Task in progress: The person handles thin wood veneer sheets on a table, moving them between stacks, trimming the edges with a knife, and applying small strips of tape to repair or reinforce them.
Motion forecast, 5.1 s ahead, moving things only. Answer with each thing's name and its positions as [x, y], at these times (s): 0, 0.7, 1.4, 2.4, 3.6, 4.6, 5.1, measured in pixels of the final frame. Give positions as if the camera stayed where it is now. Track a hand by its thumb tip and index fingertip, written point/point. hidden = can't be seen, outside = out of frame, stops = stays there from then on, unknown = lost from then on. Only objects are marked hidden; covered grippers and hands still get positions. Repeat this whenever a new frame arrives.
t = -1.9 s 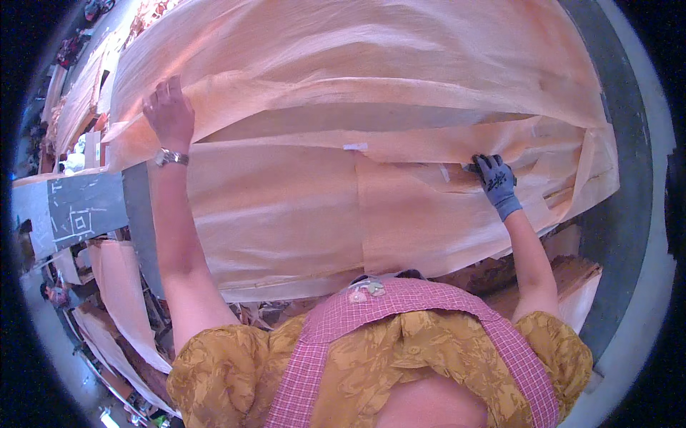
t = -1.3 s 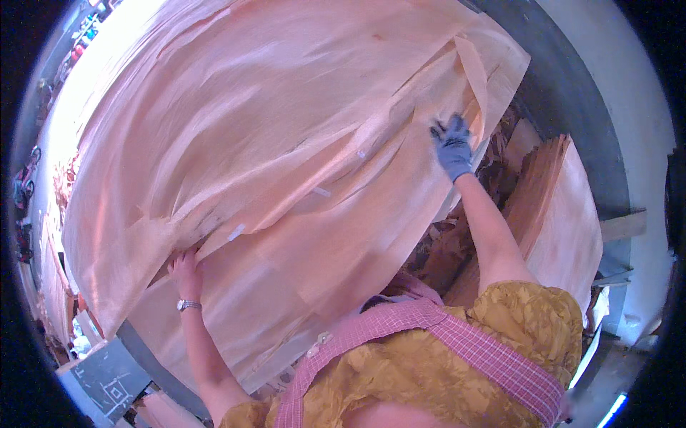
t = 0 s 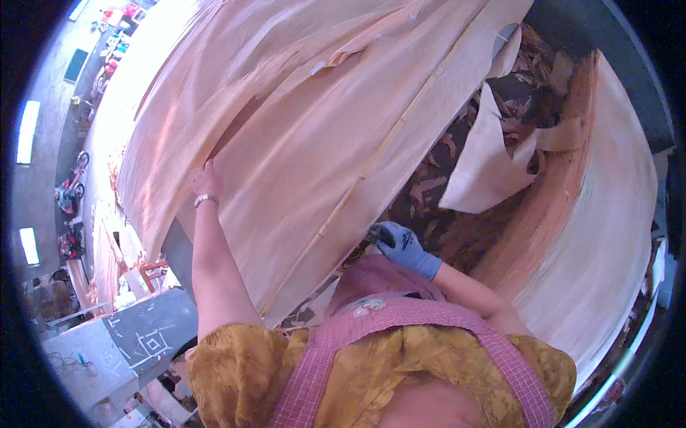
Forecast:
large veneer sheet with taped patch: [327, 160] [297, 172] [293, 190] [348, 235] [385, 271] [394, 309] [391, 302]
long thin bamboo stick: [375, 155] [375, 155] [412, 217] [371, 188] hidden hidden hidden
small metal knife: [375, 233] [318, 297] [305, 336] [311, 333] [316, 341] [346, 375] [351, 368]
left hand: [214, 176]/[210, 164] [313, 253]/[311, 242] [223, 184]/[214, 170] [357, 335]/[339, 314] [345, 280]/[345, 270] [312, 264]/[313, 259] [303, 265]/[305, 260]
right hand: [375, 240]/[374, 229] [311, 291]/[302, 283] [312, 330]/[309, 324] [309, 334]/[312, 327] [311, 340]/[327, 337] [338, 371]/[336, 369] [346, 363]/[343, 362]

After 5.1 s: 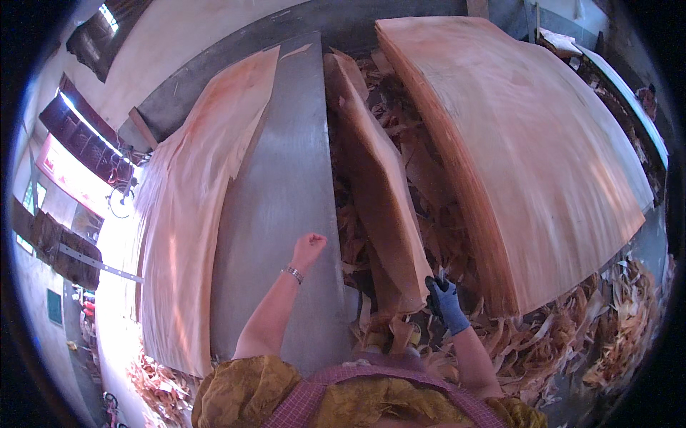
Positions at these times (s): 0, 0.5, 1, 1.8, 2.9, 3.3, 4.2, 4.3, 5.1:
large veneer sheet with taped patch: [381, 182] [427, 183] [566, 162] [584, 124] [585, 152] [572, 192] [571, 209] [575, 206] [587, 162]
long thin bamboo stick: hidden hidden hidden hidden [627, 165] [617, 178] hidden hidden [634, 182]
small metal knife: [441, 280] [521, 265] [641, 226] [660, 160] [640, 206] [628, 221] [631, 233] hidden hidden
left hand: [323, 242]/[322, 241] [376, 264]/[375, 262] [433, 300]/[441, 305] [528, 231]/[535, 230] [533, 269]/[522, 266] [523, 290]/[523, 294] [520, 317]/[513, 317] [516, 317]/[510, 314] [592, 257]/[588, 244]
right hand: [430, 277]/[430, 285] [509, 267]/[509, 275] [638, 227]/[637, 235] [657, 161]/[653, 161] [638, 204]/[636, 201] [626, 221]/[625, 216] [626, 233]/[626, 226] [628, 232]/[628, 225] [632, 245]/[633, 246]

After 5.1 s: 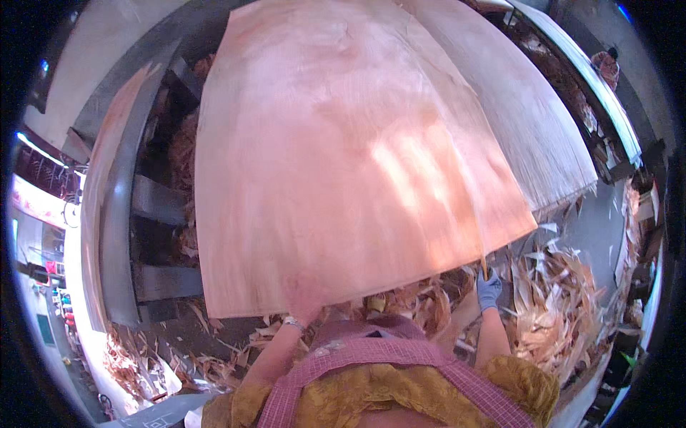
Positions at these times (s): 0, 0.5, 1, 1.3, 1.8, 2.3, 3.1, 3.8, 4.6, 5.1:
large veneer sheet with taped patch: [343, 155] [219, 19] stops
large veneer sheet with rectangular hole: [107, 182] [107, 182] [107, 182] [107, 182] [107, 182] [107, 182] [89, 234] [87, 211] [100, 194] [96, 189]
long thin bamboo stick: [466, 182] [506, 200] [556, 209] [364, 49] [164, 187] [191, 123] hidden hidden hidden hidden
small metal knife: hidden hidden hidden hidden [212, 287] [200, 258] [188, 224] [133, 157] [120, 144] [115, 140]
left hand: [318, 292]/[309, 274] [331, 289]/[321, 266] [335, 288]/[329, 270] [306, 305]/[299, 287] [174, 344]/[168, 337] [126, 317]/[123, 315] [96, 250]/[90, 249] [99, 257]/[99, 259] [99, 238]/[96, 241] [103, 195]/[107, 195]
right hand: [481, 271]/[487, 272] [512, 306]/[519, 304] [530, 329]/[535, 326] [434, 297]/[434, 291] [197, 270]/[205, 277] [242, 222]/[251, 219] [186, 223]/[190, 220] [132, 159]/[132, 155] [116, 141]/[115, 146] [110, 142]/[114, 143]

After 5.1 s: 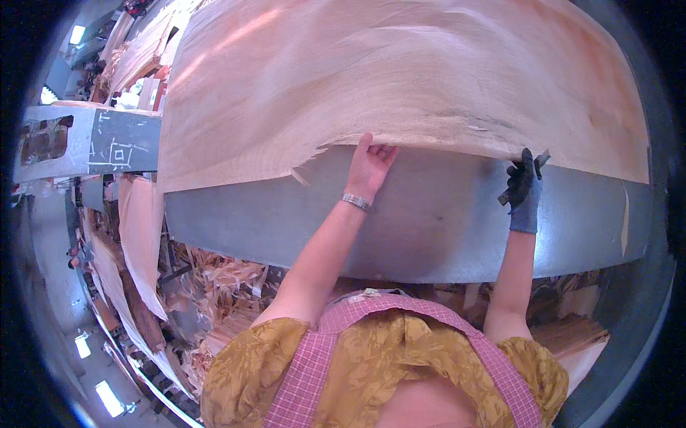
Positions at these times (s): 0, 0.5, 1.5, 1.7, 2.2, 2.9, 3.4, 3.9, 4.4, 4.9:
large veneer sheet with rectangular hole: [402, 80] [405, 92] [439, 90] [448, 94] [503, 100] [519, 111] [505, 136] [489, 190] [465, 195] [434, 170]
small metal knife: [525, 177] [578, 166] [573, 201] [581, 212] [614, 191] [610, 232] [615, 222] [608, 213] [609, 195] [498, 152]
left hand: [368, 134]/[376, 133] [287, 168]/[276, 164] [257, 199]/[237, 188] [255, 198]/[237, 188] [341, 134]/[315, 119] [355, 190]/[326, 176] [366, 183]/[335, 172] [367, 183]/[335, 168] [365, 171]/[336, 154] [293, 209]/[264, 210]
right hand: [529, 152]/[522, 158] [575, 164]/[582, 155] [574, 200]/[580, 192] [580, 209]/[585, 202] [611, 187]/[615, 184] [612, 231]/[616, 226] [616, 218]/[619, 213] [609, 208]/[613, 201] [607, 190]/[610, 184] [504, 154]/[502, 138]

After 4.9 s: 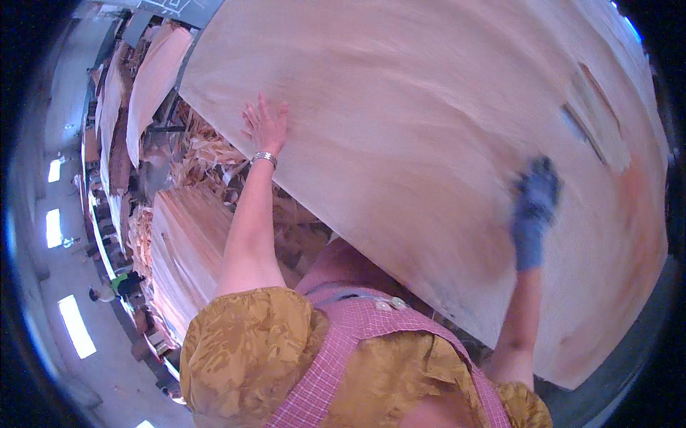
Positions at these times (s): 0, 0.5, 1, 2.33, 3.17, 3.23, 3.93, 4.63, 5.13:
large veneer sheet with rectangular hole: [450, 150] [376, 117] [383, 119] [359, 38] [256, 36] [261, 36] [257, 32] [269, 18] [269, 18]
small metal knife: [525, 180] [424, 78] hidden [413, 108] [218, 31] [223, 27] [223, 39] [235, 11] [287, 16]
left hand: [290, 106]/[263, 92] [297, 84]/[273, 66] [307, 31]/[289, 18] [235, 234]/[237, 231] [181, 163]/[183, 165] [181, 154]/[183, 155] [211, 34]/[215, 32] [236, 12]/[239, 13] [256, 3]/[257, 4]
right hand: [530, 187]/[538, 170] [429, 76]/[427, 56] [440, 36]/[441, 23] [407, 111]/[419, 100] [218, 31]/[218, 23] [224, 30]/[225, 21] [224, 39]/[228, 30] [233, 11]/[238, 9] [285, 16]/[288, 17]

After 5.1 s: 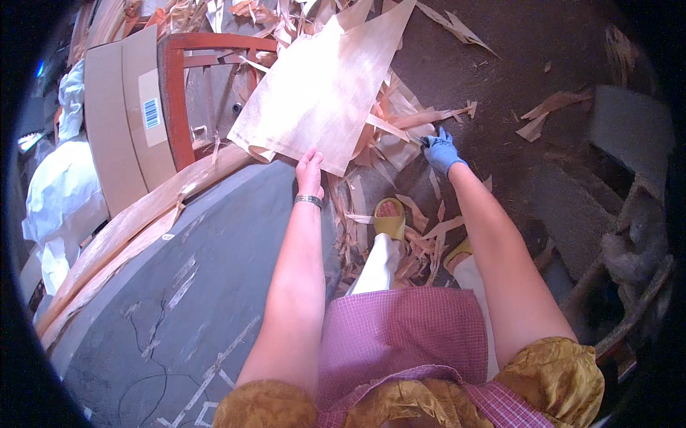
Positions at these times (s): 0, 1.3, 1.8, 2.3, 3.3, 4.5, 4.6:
small metal knife: [427, 142] hidden [521, 388] outside hidden [493, 426] outside
jagged pale veneer offcut: [322, 91] [384, 141] [406, 202] [406, 202] [367, 165] outside outside
left hand: [321, 153]/[316, 146] [414, 336]/[395, 289] [490, 418]/[506, 384] [399, 341]/[399, 329] [356, 224]/[347, 202] outside outside
right hand: [426, 148]/[426, 143] [456, 272]/[443, 263] [520, 388]/[520, 381] outside unknown

